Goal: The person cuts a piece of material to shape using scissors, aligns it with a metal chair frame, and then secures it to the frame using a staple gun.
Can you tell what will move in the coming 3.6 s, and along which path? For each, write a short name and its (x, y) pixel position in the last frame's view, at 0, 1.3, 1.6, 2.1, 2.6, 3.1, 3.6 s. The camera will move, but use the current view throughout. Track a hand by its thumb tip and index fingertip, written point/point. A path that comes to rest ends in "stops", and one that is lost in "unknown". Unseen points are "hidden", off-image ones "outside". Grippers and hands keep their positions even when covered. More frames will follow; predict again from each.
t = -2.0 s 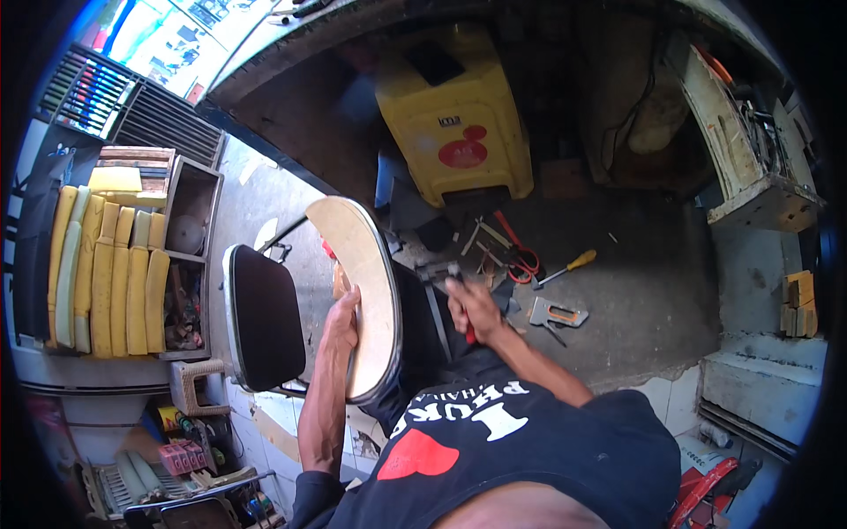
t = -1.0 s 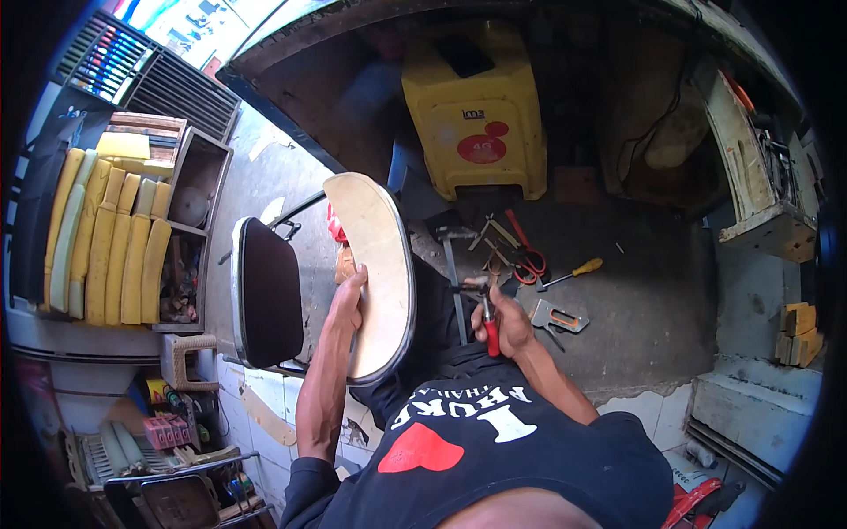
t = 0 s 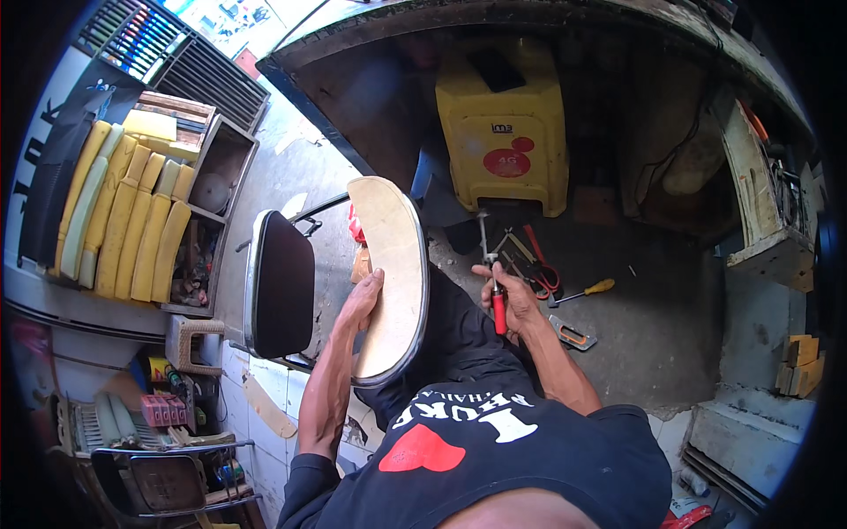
curved plywood backrest panel: (401, 274) (411, 271) (407, 267) (410, 262) (406, 265) (409, 262) (414, 259)
bar clamp with red handle: (492, 270) (449, 264) (461, 267) (477, 247) (437, 226) (444, 221) (447, 216)
right hand: (496, 263)/(476, 270) (443, 280)/(440, 277) (444, 281)/(442, 273) (452, 261)/(456, 249) (427, 239)/(437, 237) (430, 234)/(438, 228) (433, 236)/(440, 218)

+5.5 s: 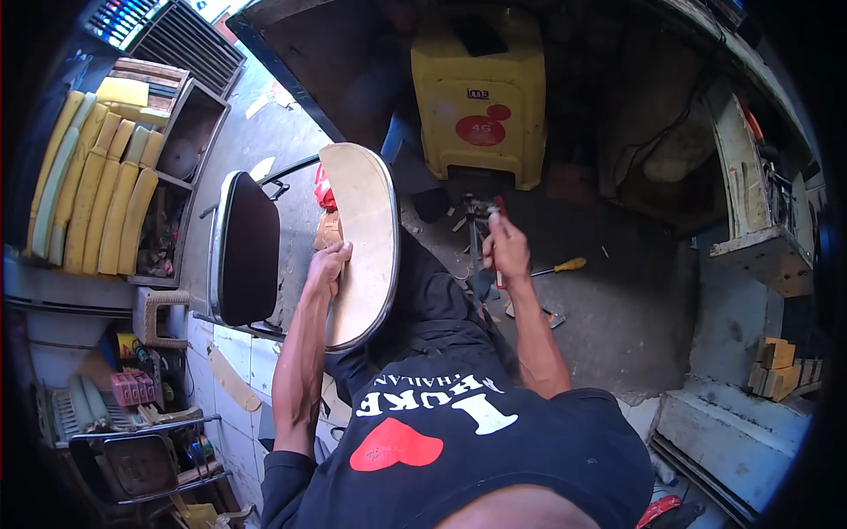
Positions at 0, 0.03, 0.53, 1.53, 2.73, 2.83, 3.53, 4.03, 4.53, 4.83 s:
bar clamp with red handle: (482, 238) (484, 237) (476, 242) (473, 253) (412, 289) (412, 291) (412, 267) (413, 264) (411, 249) (409, 247)
left hand: (350, 243)/(354, 242) (352, 242)/(356, 242) (352, 243)/(356, 243) (353, 242)/(358, 241) (341, 257)/(345, 255) (340, 255)/(345, 254) (343, 255)/(345, 254) stops
right hand: (495, 216)/(488, 229) (503, 211)/(491, 228) (494, 233)/(477, 232) (469, 253)/(462, 254) (422, 273)/(417, 261) (426, 282)/(417, 265) (417, 264)/(407, 248) (430, 278)/(418, 258) (420, 259)/(424, 248) (409, 254)/(430, 253)

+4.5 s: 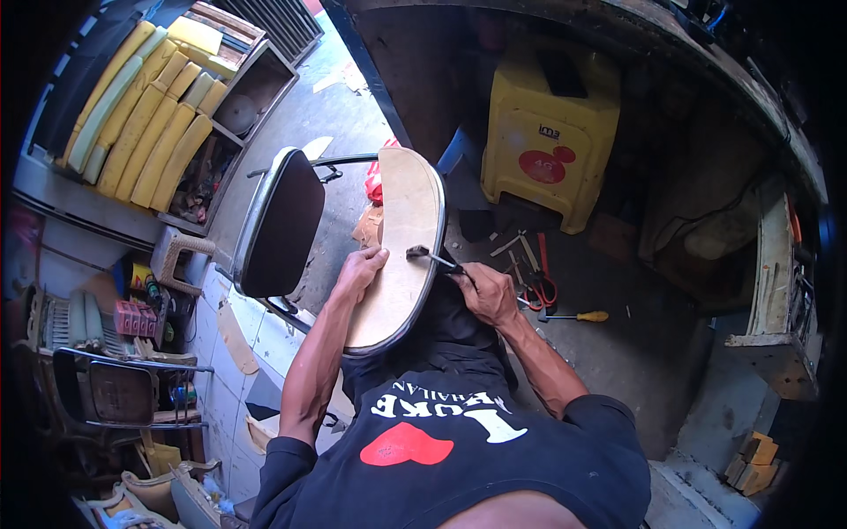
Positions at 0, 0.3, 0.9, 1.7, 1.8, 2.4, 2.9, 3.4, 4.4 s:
curved plywood backrest panel: (409, 243) (410, 243) (409, 239) (407, 222) stops
bar clamp with red handle: (450, 266) (448, 263) (448, 257) (461, 257) (462, 256) (456, 255) (454, 253) (457, 253) (466, 253)
left hand: (385, 254)/(387, 252) (384, 252)/(387, 250) (386, 240)/(386, 225) (428, 286)/(415, 237) (427, 285)/(414, 237) (426, 280)/(412, 229) (425, 281)/(410, 229) (426, 280)/(412, 233) (429, 283)/(416, 237)
right hand: (456, 278)/(462, 269) (447, 271)/(466, 274) (442, 263)/(466, 273) (467, 291)/(477, 274) (467, 290)/(478, 269) (474, 259)/(462, 278) (472, 254)/(462, 269) (474, 256)/(461, 270) (481, 259)/(473, 275)

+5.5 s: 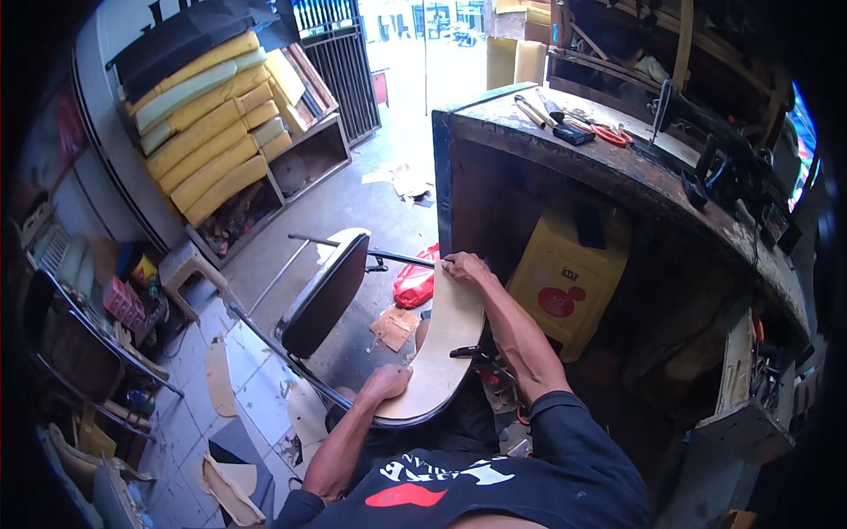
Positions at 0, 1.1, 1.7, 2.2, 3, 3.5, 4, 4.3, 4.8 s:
curved plywood backrest panel: (447, 344) (455, 353) (455, 349) (444, 379) (447, 379) (462, 367) stops
metal-frame chair with dark seat: (326, 296) (330, 301) (330, 298) (324, 308) (324, 309) (343, 304) stops
bar clamp with red handle: (471, 353) (486, 359) (490, 353) (477, 386) (481, 392) (505, 375) stops
left hand: (410, 368)/(402, 372) (410, 386)/(389, 389) (418, 374)/(396, 389) (401, 398)/(386, 413) (402, 400)/(386, 412) (422, 384)/(407, 405) (428, 380)/(412, 401) (425, 380)/(414, 402) (423, 383)/(419, 402)
right hand: (443, 263)/(444, 260) (450, 270)/(447, 261) (446, 285)/(433, 271) (432, 350)/(433, 344) (529, 360)/(524, 365) (523, 378)/(502, 394) (519, 383)/(509, 379) (516, 383)/(509, 378) (502, 380)/(490, 385)

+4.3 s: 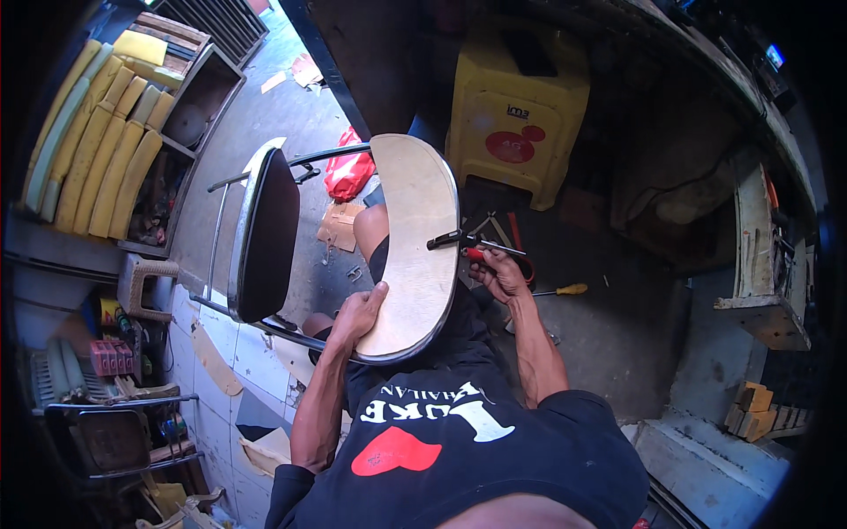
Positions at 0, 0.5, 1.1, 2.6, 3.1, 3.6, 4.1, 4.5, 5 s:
curved plywood backrest panel: (420, 247) (419, 251) (421, 250) (422, 262) (422, 253) (419, 253) (419, 255) (421, 274) (419, 272)
metal-frame chair with dark seat: (266, 235) (268, 236) (265, 239) (265, 241) (265, 241) (262, 244) (263, 243) (263, 256) (264, 263)
bar clamp with red handle: (472, 243) (471, 244) (470, 243) (470, 252) (468, 246) (462, 246) (464, 248) (464, 275) (464, 272)
left hand: (382, 283)/(382, 308) (381, 287)/(387, 306) (379, 285)/(388, 298) (427, 141)/(422, 148) (374, 300)/(364, 311) (370, 317)/(361, 336) (370, 317)/(360, 338) (368, 339)/(360, 356) (370, 337)/(367, 354)
right hand: (487, 251)/(478, 247) (466, 261)/(456, 266) (446, 266)/(439, 266) (442, 271)/(453, 263) (443, 266)/(454, 254) (437, 272)/(447, 260) (451, 266)/(442, 256) (427, 109)/(435, 125) (363, 105)/(376, 119)

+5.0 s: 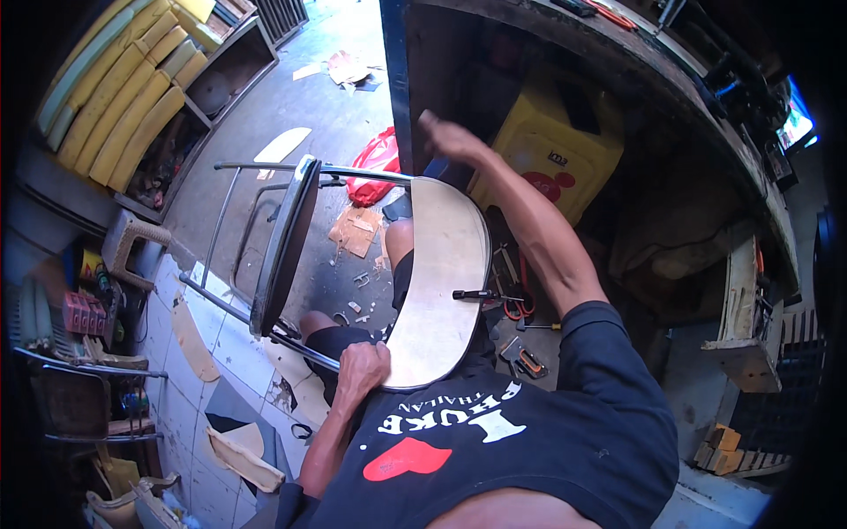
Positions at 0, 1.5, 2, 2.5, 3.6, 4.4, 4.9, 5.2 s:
left hand: (384, 343)/(374, 360) (377, 336)/(370, 352) (353, 335)/(353, 335) (383, 393)/(375, 351) (379, 376)/(374, 348) (370, 374)/(367, 343) (395, 373)/(406, 354) (394, 365)/(407, 343)
right hand: (428, 117)/(429, 132) (473, 167)/(463, 171) (461, 211)/(461, 193) (465, 201)/(464, 183) (442, 192)/(437, 181) (443, 188)/(441, 180) (519, 227)/(505, 232) (489, 334)/(485, 329)

